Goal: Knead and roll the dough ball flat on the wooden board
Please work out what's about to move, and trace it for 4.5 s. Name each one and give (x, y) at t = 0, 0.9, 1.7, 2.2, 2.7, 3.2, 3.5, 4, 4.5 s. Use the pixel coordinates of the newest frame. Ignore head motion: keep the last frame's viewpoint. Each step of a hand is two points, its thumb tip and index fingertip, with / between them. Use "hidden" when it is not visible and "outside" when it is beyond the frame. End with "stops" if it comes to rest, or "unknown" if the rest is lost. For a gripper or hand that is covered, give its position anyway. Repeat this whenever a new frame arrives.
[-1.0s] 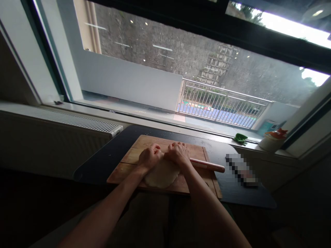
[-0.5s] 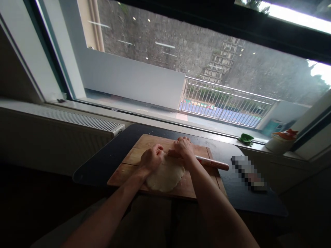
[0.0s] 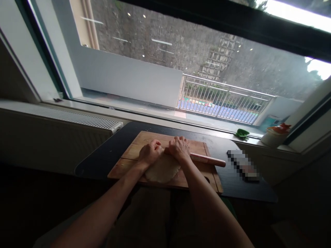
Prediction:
pale round dough: (162, 168) hidden (170, 162) stops
right hand: (172, 141)/(174, 141) (176, 141)/(176, 145) (177, 137)/(179, 137) (173, 142)/(174, 143) (174, 140)/(176, 142) (177, 136)/(179, 138) (173, 141)/(174, 143) (175, 138)/(177, 140) (176, 138)/(178, 139)

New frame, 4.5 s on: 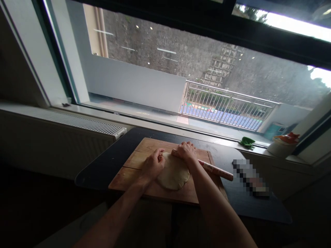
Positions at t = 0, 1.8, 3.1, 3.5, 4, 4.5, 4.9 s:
left hand: (164, 158)/(165, 150) (173, 152)/(168, 157) (163, 154)/(162, 147) stops

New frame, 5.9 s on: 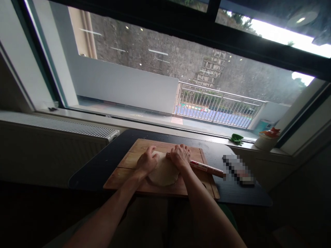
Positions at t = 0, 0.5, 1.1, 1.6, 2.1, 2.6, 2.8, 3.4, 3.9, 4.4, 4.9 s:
left hand: (156, 153)/(156, 148) (163, 152)/(160, 156) (156, 153)/(152, 147) (156, 156)/(154, 147) (155, 156)/(155, 148) (155, 155)/(155, 149) (155, 155)/(155, 149) (155, 156)/(156, 150) (155, 157)/(157, 151) stops
right hand: (174, 148)/(176, 150) (176, 148)/(177, 151) (170, 149)/(172, 147) (167, 153)/(167, 148) (168, 152)/(172, 146) (168, 152)/(173, 147) (168, 152)/(173, 147) (168, 152)/(172, 147) (166, 153)/(171, 147) (166, 153)/(169, 147) (173, 147)/(172, 148)

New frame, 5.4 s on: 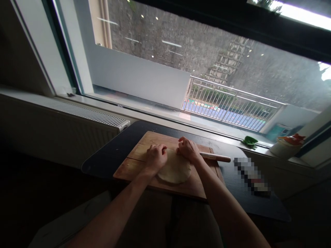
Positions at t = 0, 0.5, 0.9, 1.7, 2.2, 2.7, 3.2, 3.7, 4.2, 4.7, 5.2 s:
wooden rolling pin: (204, 156) (205, 160) (203, 154) (204, 155) (203, 155) (204, 158) (212, 158) (213, 158) (195, 154) (206, 164) (200, 155)
left hand: (166, 151)/(167, 149) (166, 151)/(168, 149) (166, 150)/(168, 149) (166, 151)/(168, 149) (166, 151)/(168, 149) (166, 151)/(168, 149) (174, 151)/(168, 153) (172, 145)/(169, 152) (167, 147)/(166, 149) (163, 146)/(164, 143) (164, 146)/(165, 144)
right hand: (183, 143)/(181, 142) (184, 147)/(183, 147) (183, 140)/(182, 143) (183, 142)/(183, 140) (179, 142)/(180, 142) (179, 146)/(178, 145) (195, 145)/(194, 148) (198, 139)/(197, 149) (176, 139)/(176, 137) (185, 150)/(183, 154) (177, 137)/(177, 133)

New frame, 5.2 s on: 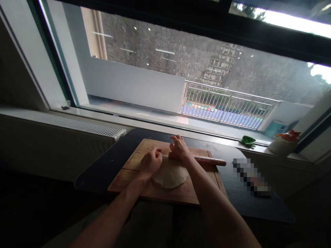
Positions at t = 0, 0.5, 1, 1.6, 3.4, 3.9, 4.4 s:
wooden rolling pin: (197, 160) (198, 164) (198, 161) (198, 159) (199, 163) (197, 156) (204, 161)
left hand: (159, 153)/(161, 151) (159, 154)/(161, 150) (159, 154)/(161, 151) (159, 154)/(161, 151) (160, 152)/(161, 150) (167, 153)/(163, 157) (162, 152)/(161, 158)
right hand: (173, 143)/(172, 138) (171, 150)/(172, 146) unknown

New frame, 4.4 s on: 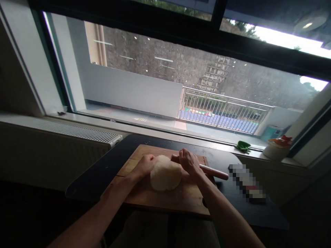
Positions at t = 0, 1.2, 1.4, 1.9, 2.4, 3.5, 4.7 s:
right hand: (182, 152)/(182, 156) (175, 151)/(177, 153) (173, 155)/(176, 157) (176, 150)/(178, 151) (176, 152)/(177, 154) (175, 152)/(177, 154) (184, 151)/(183, 156)

